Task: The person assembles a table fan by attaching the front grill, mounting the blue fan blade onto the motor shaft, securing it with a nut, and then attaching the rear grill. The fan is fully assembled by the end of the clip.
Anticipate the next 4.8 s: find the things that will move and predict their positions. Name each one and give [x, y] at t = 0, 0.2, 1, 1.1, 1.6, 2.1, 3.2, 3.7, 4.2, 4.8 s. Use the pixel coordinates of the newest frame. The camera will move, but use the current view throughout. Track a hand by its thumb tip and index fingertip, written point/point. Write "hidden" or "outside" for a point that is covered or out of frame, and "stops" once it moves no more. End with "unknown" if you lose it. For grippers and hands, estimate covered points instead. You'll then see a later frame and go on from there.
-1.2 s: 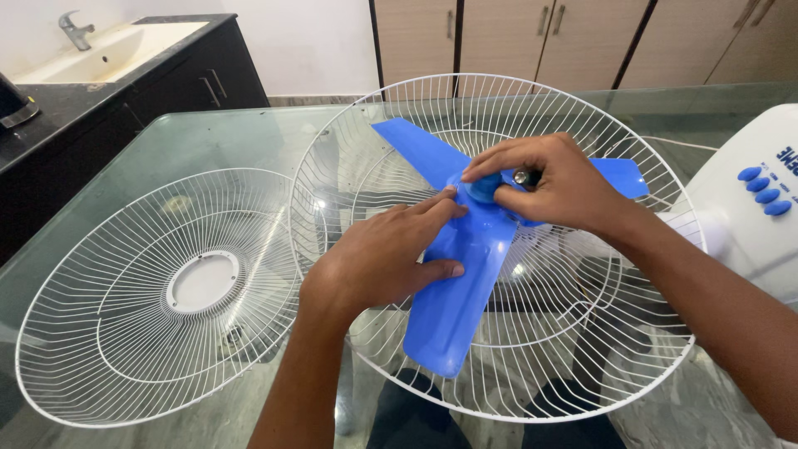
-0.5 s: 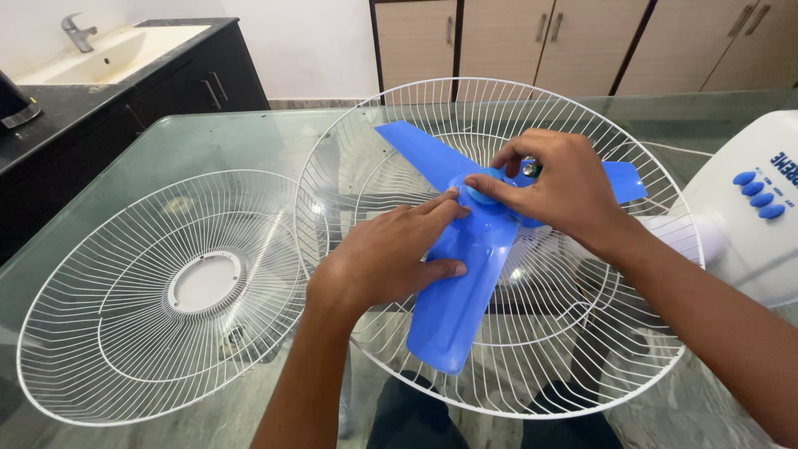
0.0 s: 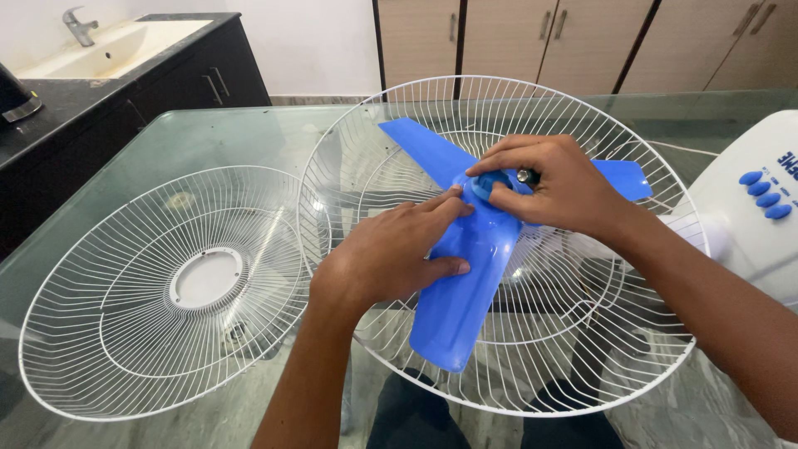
white front fan grill with logo cap: [206, 279] [206, 279] [206, 279] [206, 279] [206, 279] [105, 206] [338, 1] [406, 41] [446, 71] [449, 69]
blue blade nut: [490, 186] [494, 180] [500, 187] [497, 174] [446, 135] stops
green-handled screwdriver: [527, 177] [532, 167] [534, 182] [532, 191] [549, 168] [534, 175] [634, 77] hidden hidden hidden
blue three-wing fan blade: [489, 207] [490, 207] [495, 205] [430, 133] stops
left hand: [465, 272]/[463, 210] [465, 271]/[464, 211] [472, 254]/[470, 197] [445, 211]/[438, 173] [291, 274]/[260, 274] [242, 223]/[230, 215] [162, 177]/[190, 155] [250, 165]/[261, 159] [306, 129]/[280, 122] [307, 134]/[271, 130]
right hand: [491, 193]/[470, 173] [482, 194]/[487, 160] [544, 201]/[473, 189] [547, 207]/[489, 187] [502, 195]/[495, 170] [484, 202]/[475, 175] [592, 35]/[589, 47] [573, 62]/[586, 87] [574, 96]/[597, 127] [561, 101]/[586, 136]

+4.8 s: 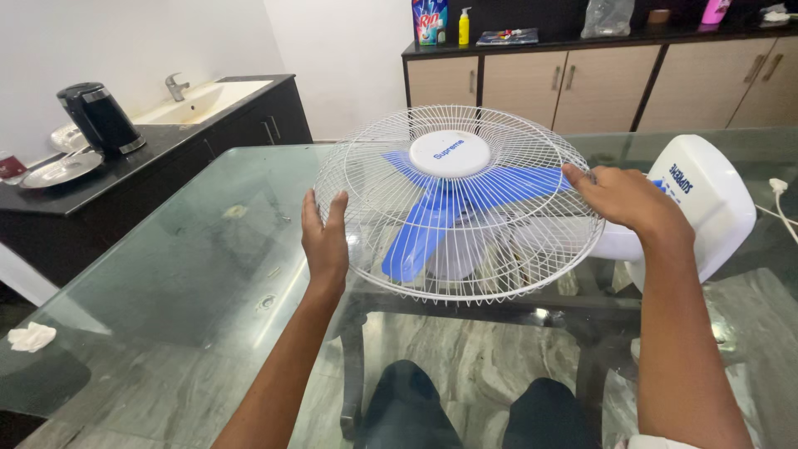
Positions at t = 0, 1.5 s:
white front fan grill with logo cap: [450, 155] [482, 156]
left hand: [340, 195]/[311, 190] [385, 281]/[378, 275]
right hand: [563, 167]/[592, 196] [636, 301]/[632, 285]

